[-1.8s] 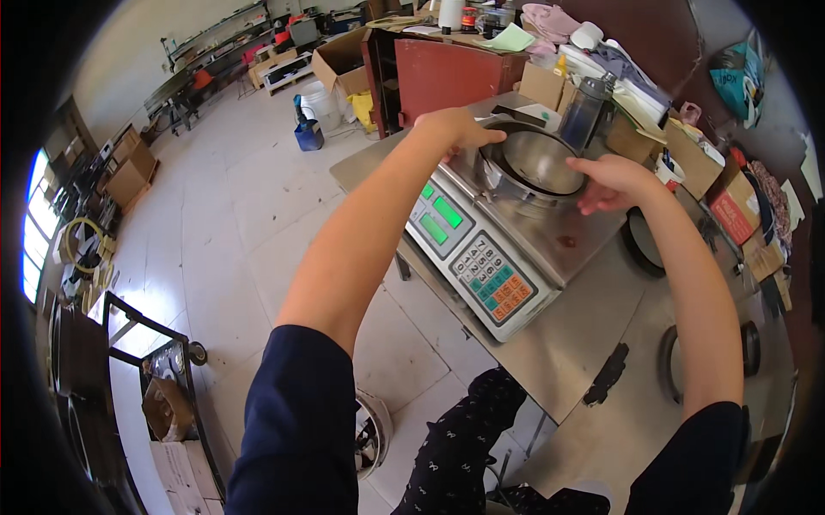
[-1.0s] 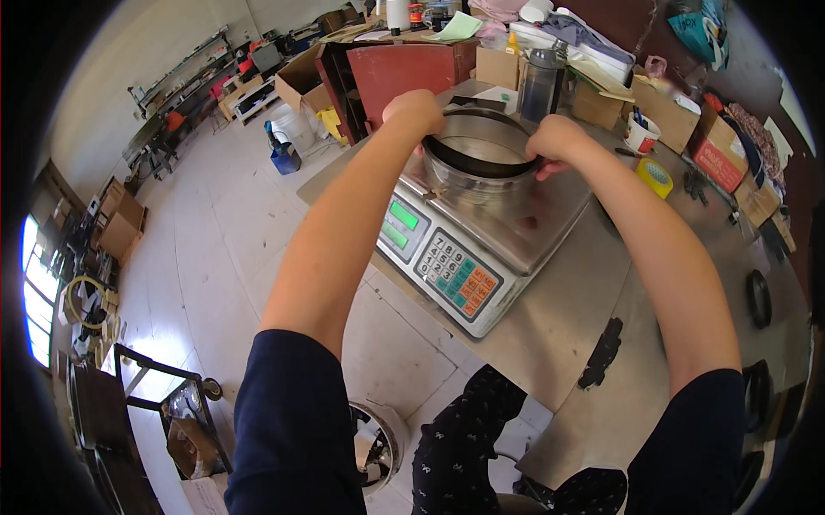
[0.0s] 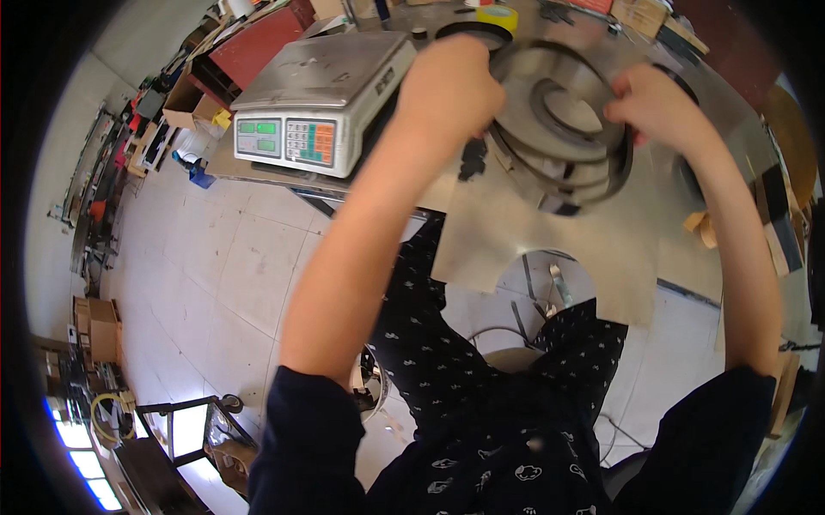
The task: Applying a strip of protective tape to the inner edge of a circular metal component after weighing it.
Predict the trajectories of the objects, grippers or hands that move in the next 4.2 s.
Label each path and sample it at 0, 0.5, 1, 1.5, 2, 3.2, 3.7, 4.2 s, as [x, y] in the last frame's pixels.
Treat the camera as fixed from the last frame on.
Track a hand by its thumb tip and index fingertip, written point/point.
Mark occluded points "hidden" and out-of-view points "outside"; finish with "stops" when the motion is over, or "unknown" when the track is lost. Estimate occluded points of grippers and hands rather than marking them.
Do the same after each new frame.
large steel ring: [559, 122] [557, 236] [552, 239] [577, 234] stops
left hand: [486, 94]/[474, 83] [507, 217]/[499, 209] [519, 219]/[499, 204] [663, 285]/[671, 258] [694, 329]/[720, 310] [691, 343]/[711, 312] [648, 344]/[667, 326] [639, 453]/[700, 401]
right hand: [612, 112]/[621, 114] [618, 230]/[620, 233] [711, 226]/[656, 196] [758, 282]/[712, 228] [763, 325]/[746, 275] [745, 377]/[721, 295] [743, 319]/[721, 249] [668, 319]/[677, 264]

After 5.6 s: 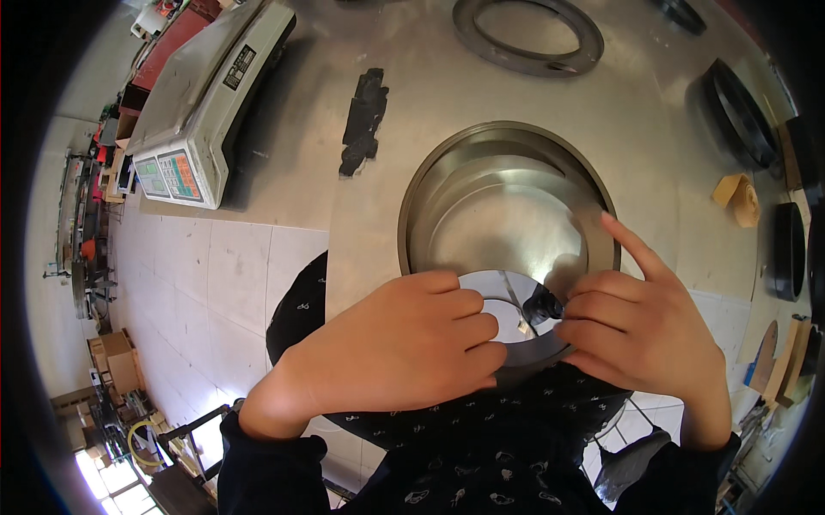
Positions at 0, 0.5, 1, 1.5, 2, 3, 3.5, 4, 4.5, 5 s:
left hand: [473, 382]/[486, 352] [479, 195]/[481, 125] [453, 160]/[472, 123] [481, 255]/[504, 183] [439, 370]/[467, 334] [489, 169]/[496, 143] [494, 151]/[487, 115] [476, 151]/[474, 115] [562, 170]/[559, 148] [484, 365]/[505, 282]
right hand: [579, 358]/[575, 340] [560, 186]/[554, 123] [567, 163]/[562, 138] [546, 374]/[551, 314] [569, 365]/[578, 332] [551, 383]/[558, 351] [553, 382]/[558, 351] [556, 380]/[562, 350] [544, 377]/[550, 363] [554, 381]/[558, 337]

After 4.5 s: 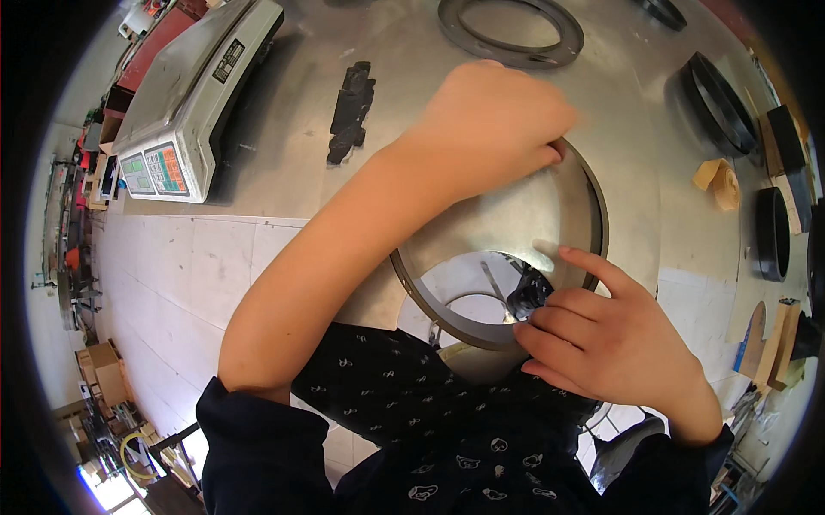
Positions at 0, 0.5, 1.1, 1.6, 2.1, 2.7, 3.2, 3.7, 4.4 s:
left hand: [547, 153]/[544, 132] [482, 342]/[498, 257] [500, 361]/[528, 314] [527, 347]/[551, 296] [560, 333]/[582, 283] [661, 400]/[743, 378] [547, 457]/[546, 452] [506, 454]/[533, 436] [532, 414]/[565, 405]
right hand: [540, 357]/[545, 341] [551, 360]/[552, 315] [589, 196]/[600, 190] [591, 243]/[586, 228] [687, 267]/[701, 215] [737, 371]/[758, 241] [681, 389]/[719, 328] [571, 421]/[467, 413] [805, 219]/[807, 212]

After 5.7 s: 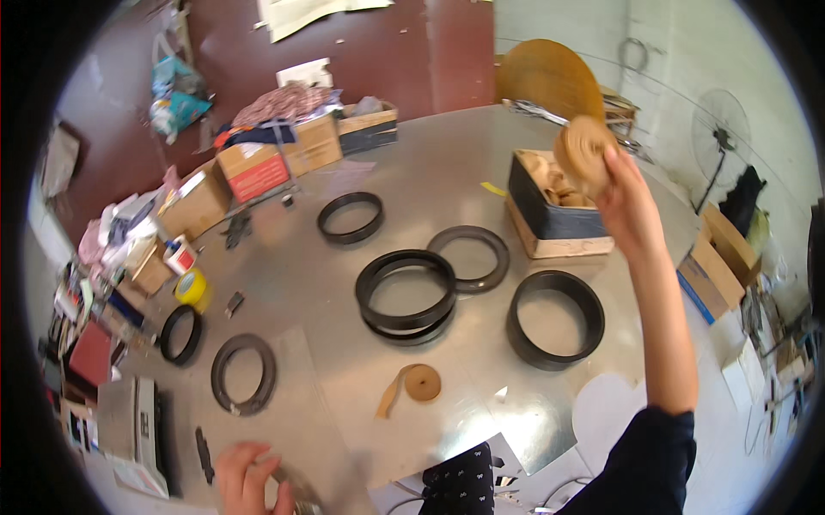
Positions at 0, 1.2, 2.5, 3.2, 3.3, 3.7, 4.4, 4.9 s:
large roll of brown paper tape: [585, 151] outside outside outside outside outside outside outside
left hand: [287, 484]/[281, 458] outside outside unknown
right hand: [613, 149]/[598, 138] outside outside outside outside outside outside outside

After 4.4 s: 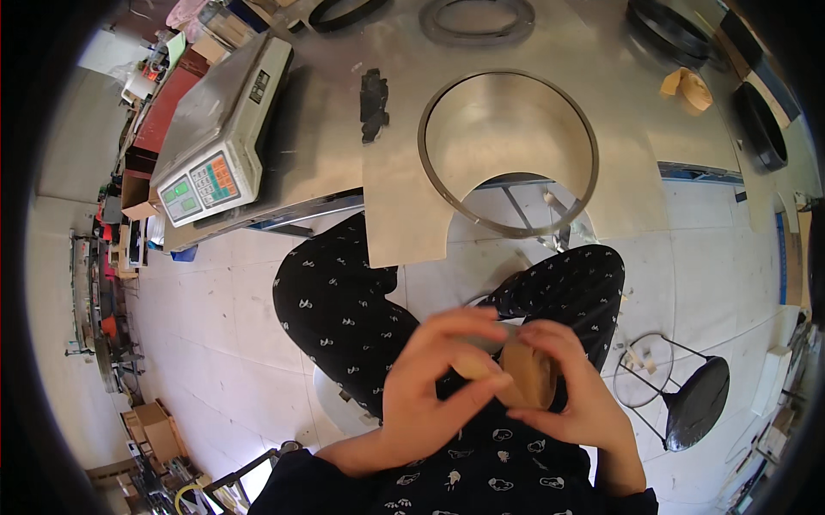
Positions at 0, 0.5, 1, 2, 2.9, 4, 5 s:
large roll of brown paper tape: [527, 373] [526, 338] [531, 241] [516, 243] [541, 273] [533, 365] [553, 351]
left hand: [496, 369]/[487, 360] [515, 336]/[502, 313] [489, 191]/[512, 173] [520, 189]/[534, 172] [512, 368]/[522, 341] [528, 366]/[513, 340] [518, 349]/[508, 341]
right hand: [514, 406]/[529, 327] [526, 381]/[515, 320] [516, 270]/[511, 228] [487, 267]/[522, 219] [543, 270]/[550, 255] [540, 379]/[545, 349] [539, 388]/[558, 328]

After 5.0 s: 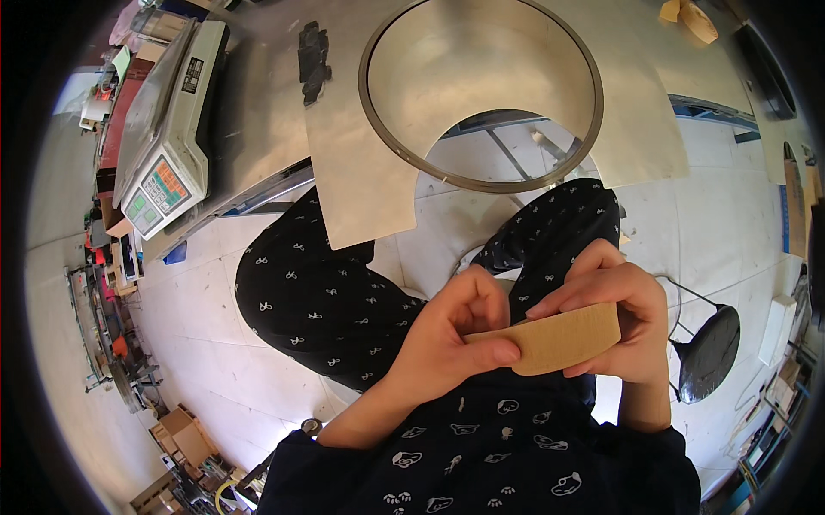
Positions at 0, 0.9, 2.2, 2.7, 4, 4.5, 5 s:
large roll of brown paper tape: [562, 339] [544, 321] [516, 330] [540, 246] [517, 201] [509, 227] [511, 230]
left hand: [519, 340]/[506, 325] [507, 360]/[497, 309] [478, 340]/[475, 328] [476, 309]/[476, 294] [498, 141]/[486, 133] [503, 138]/[494, 133] [509, 123]/[503, 118]
right hand: [547, 383]/[568, 310] [559, 344]/[556, 297] [539, 383]/[551, 340] [548, 277]/[548, 207] [489, 220]/[520, 174] [504, 252]/[540, 216] [511, 239]/[531, 215]

